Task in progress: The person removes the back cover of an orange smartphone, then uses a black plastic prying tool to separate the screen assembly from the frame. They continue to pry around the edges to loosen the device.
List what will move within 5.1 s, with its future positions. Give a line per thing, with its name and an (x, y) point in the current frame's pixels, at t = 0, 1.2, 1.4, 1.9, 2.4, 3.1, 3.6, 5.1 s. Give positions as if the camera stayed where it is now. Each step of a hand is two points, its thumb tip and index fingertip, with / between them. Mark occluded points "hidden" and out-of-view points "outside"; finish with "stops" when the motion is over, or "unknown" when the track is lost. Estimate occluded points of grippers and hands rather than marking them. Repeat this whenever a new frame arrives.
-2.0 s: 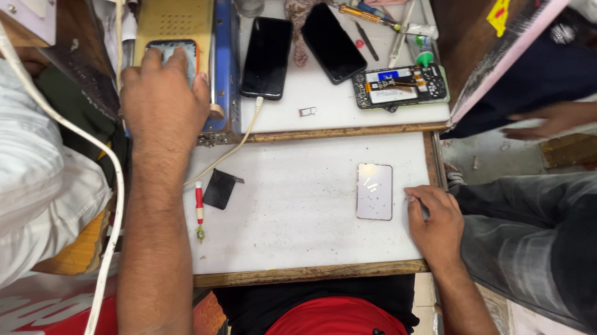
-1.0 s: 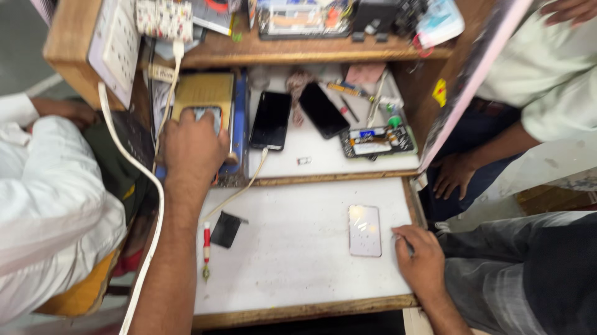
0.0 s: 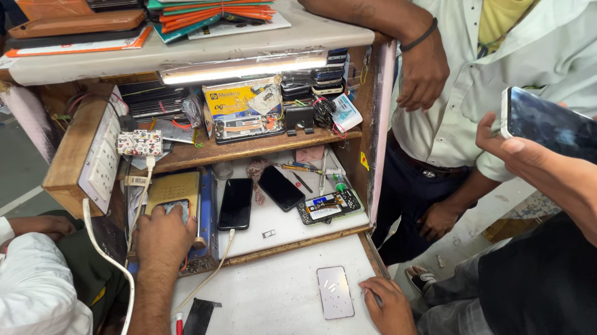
orange smartphone: (172, 213) (172, 213) (172, 213) (172, 213) (172, 213) (172, 213) (172, 213) (280, 302)
left hand: (192, 220)/(178, 211) (188, 219)/(173, 210) (196, 218)/(180, 206) (187, 222)/(171, 215) (191, 224)/(174, 211) (185, 225)/(169, 212) (181, 223)/(171, 214) (280, 317)/(275, 307)
right hand: (367, 292)/(363, 282) (311, 193)/(289, 199) (294, 209)/(276, 209) (364, 277)/(361, 271) (368, 279)/(364, 273) (366, 282)/(362, 275) (365, 274)/(360, 270) (287, 301)/(300, 263)

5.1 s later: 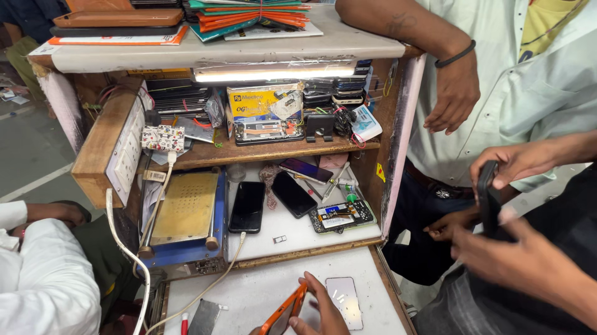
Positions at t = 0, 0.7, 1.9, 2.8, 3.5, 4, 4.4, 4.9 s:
orange smartphone: (283, 315) (286, 314) (293, 318) (282, 290) (284, 292) (280, 287) (286, 308) (267, 329)
left hand: (279, 330)/(275, 320) (282, 317)/(278, 294) (293, 311)/(297, 289) outside/(278, 328) outside/(278, 330) outside/(276, 325) outside/(281, 317) outside/(283, 310)
right hand: (293, 313)/(308, 276) (289, 314)/(290, 291) outside/(306, 288) (294, 304)/(311, 275) (291, 316)/(309, 280) (331, 334)/(348, 290) outside/(355, 318) outside

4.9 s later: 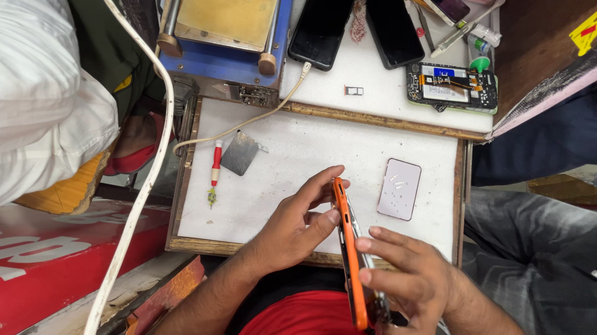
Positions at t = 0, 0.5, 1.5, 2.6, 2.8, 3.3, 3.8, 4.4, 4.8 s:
orange smartphone: (354, 253) (337, 243) (354, 218) (341, 223) stops
left hand: (338, 214)/(339, 169) (336, 208)/(335, 169) (267, 167)/(265, 150) (316, 193)/(319, 177) (312, 193)/(318, 177) (314, 188)/(318, 174) (323, 194)/(322, 187) (316, 189)/(314, 185) (313, 190)/(313, 182)
right hand: (361, 294)/(374, 317) (348, 287)/(354, 307) (371, 181)/(350, 176) (339, 209)/(337, 181) stops

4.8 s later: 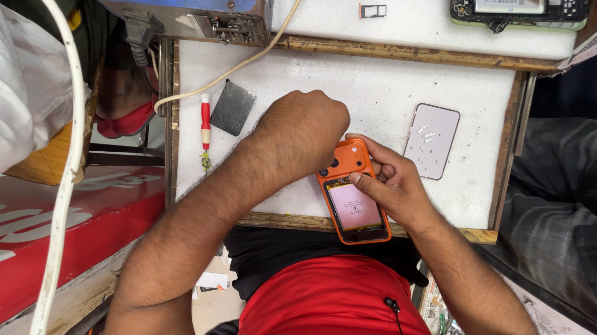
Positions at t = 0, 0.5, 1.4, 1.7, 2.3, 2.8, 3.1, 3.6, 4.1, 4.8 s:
orange smartphone: (353, 192) (364, 178) (389, 175) (389, 175) (389, 172) (386, 169) (383, 171) (373, 174) (376, 170) (382, 168)
left hand: (319, 153)/(319, 142) (316, 176)/(329, 159) (368, 172)/(360, 165) (372, 167)/(364, 160) (369, 163)/(366, 153) (363, 160)/(368, 154) (364, 148)/(368, 141) (365, 158)/(348, 150) (347, 159)/(351, 139) (365, 163)/(356, 146)
right hand: (353, 177)/(352, 138) (378, 171)/(398, 126) (436, 160)/(423, 157) (433, 161)/(421, 160) (430, 160)/(421, 157) (428, 160)/(420, 161) (425, 164)/(420, 163) (426, 156)/(418, 155) (427, 156)/(417, 160) (420, 166)/(414, 163)

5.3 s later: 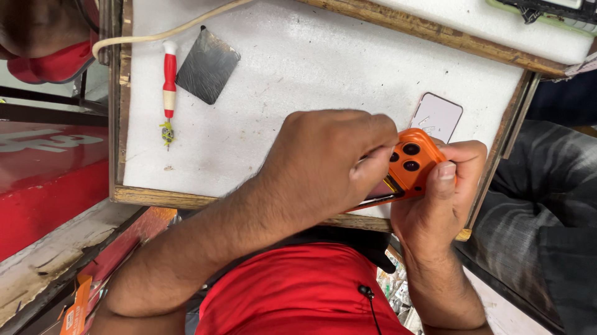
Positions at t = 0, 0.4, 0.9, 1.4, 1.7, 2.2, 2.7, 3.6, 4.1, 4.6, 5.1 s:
orange smartphone: (392, 173) (390, 174) (398, 172) (399, 171) (399, 171) (398, 170) (399, 171) (385, 180) (383, 175) (409, 162) (400, 185)
small thin metal blade: (398, 147) (400, 145) hidden hidden hidden hidden hidden (386, 161) hidden hidden hidden
left hand: (384, 143)/(383, 144) (385, 148)/(384, 147) (382, 156)/(382, 158) (383, 170)/(383, 157) (384, 169)/(382, 158) (386, 169)/(383, 155) (386, 166)/(388, 154) (369, 162)/(365, 158) (378, 153)/(363, 151) (399, 162)/(389, 156) (396, 205)/(389, 194)
right hand: (450, 170)/(438, 162) (450, 167)/(440, 159) (453, 167)/(442, 160) (454, 173)/(438, 166) (454, 176)/(438, 166) (454, 175)/(438, 165) (449, 181)/(437, 169) (447, 171)/(438, 162) (454, 138)/(424, 151) (404, 175)/(416, 130) (426, 190)/(427, 165)

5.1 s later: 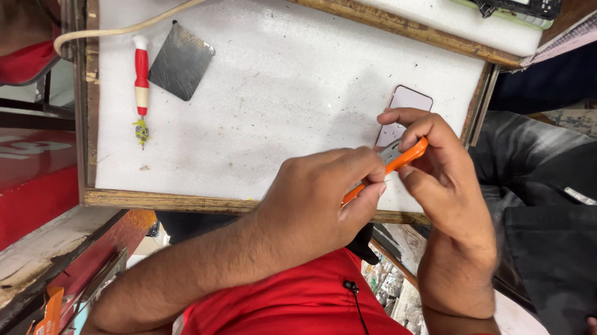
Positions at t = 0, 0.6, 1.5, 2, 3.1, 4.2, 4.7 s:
orange smartphone: (382, 170) (353, 125) (306, 135) (310, 141) (315, 144) (319, 137) (376, 113)
left hand: (380, 189)/(372, 178) (336, 138)/(350, 118) (332, 147)/(337, 127) (341, 149)/(340, 141) (344, 149)/(340, 158) (350, 138)/(341, 148) (339, 127)/(339, 121)
right hand: (407, 174)/(407, 150) (367, 136)/(367, 112) (355, 135)/(358, 112) (356, 136)/(359, 115) (364, 136)/(364, 119) (367, 133)/(361, 110) (365, 126)/(353, 105)

